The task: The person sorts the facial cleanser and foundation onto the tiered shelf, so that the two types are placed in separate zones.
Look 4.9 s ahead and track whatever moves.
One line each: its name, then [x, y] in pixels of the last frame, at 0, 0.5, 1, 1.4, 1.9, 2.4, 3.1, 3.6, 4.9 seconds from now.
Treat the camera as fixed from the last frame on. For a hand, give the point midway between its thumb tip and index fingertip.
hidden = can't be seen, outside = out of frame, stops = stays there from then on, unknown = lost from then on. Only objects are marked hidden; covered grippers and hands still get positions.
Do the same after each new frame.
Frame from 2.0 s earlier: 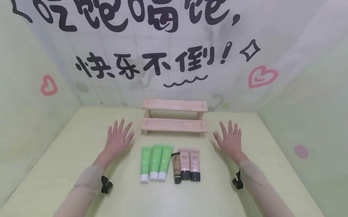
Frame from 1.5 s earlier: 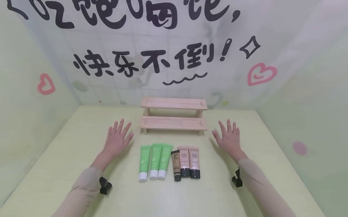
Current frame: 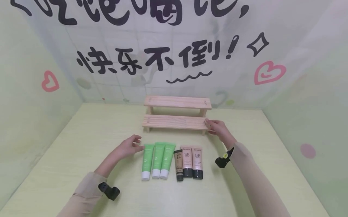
green facial cleanser tube: [147, 162] [147, 162] [149, 162] [149, 162] [149, 162] [148, 161] [153, 156] [160, 152] [170, 147]
left hand: [142, 143] [147, 151] [148, 157] [149, 162] [148, 162] [147, 160] [153, 155] [160, 152] [171, 146]

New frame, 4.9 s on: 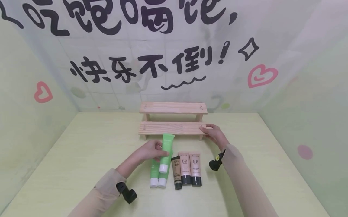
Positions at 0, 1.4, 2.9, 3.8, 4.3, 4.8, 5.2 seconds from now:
green facial cleanser tube: [166, 153] [174, 144] [184, 134] [190, 126] [192, 123] [193, 117] [191, 111]
left hand: [167, 152] [174, 142] [185, 133] [191, 126] [193, 122] [194, 117] [191, 110]

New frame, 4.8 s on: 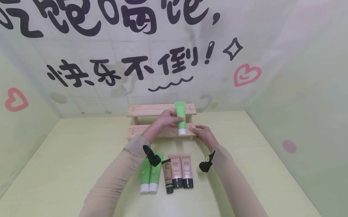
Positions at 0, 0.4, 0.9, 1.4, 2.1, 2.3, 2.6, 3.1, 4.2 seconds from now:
green facial cleanser tube: [181, 118] [180, 112] [179, 103] [178, 94] [183, 95] stops
left hand: [182, 118] [180, 111] [179, 102] [179, 93] [184, 95] [184, 96] [183, 99] [170, 109] [152, 140]

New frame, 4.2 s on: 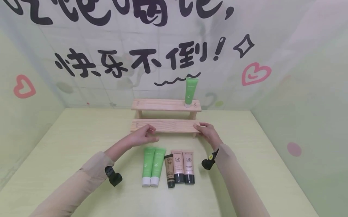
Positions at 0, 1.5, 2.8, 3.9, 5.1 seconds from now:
green facial cleanser tube: [148, 166] [148, 166] [150, 166] [149, 154] [154, 134]
left hand: [157, 135] [145, 161] [150, 169] [149, 156] [155, 137]

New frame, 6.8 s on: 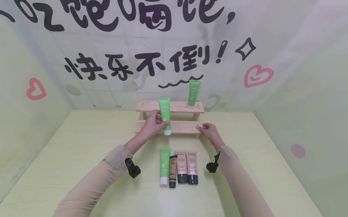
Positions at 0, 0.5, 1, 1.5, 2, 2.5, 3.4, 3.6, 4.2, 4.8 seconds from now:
green facial cleanser tube: [166, 116] [164, 114] [166, 105] [166, 98] [167, 93] stops
left hand: [167, 119] [165, 116] [166, 107] [167, 99] [168, 94] [169, 94] [165, 100] [162, 102] [156, 116] [156, 137]

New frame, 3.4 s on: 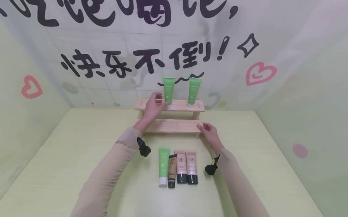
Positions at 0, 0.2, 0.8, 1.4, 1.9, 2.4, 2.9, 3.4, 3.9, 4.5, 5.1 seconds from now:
green facial cleanser tube: [164, 167] [164, 167] [164, 167] [164, 167] [164, 167] [164, 166] [165, 166] [165, 166] [162, 164] [159, 156] [154, 144]
left hand: [165, 98] [161, 101] [155, 115] [155, 137] [158, 150] [162, 160] [167, 170] [167, 171] [164, 167] [160, 159] [155, 147]

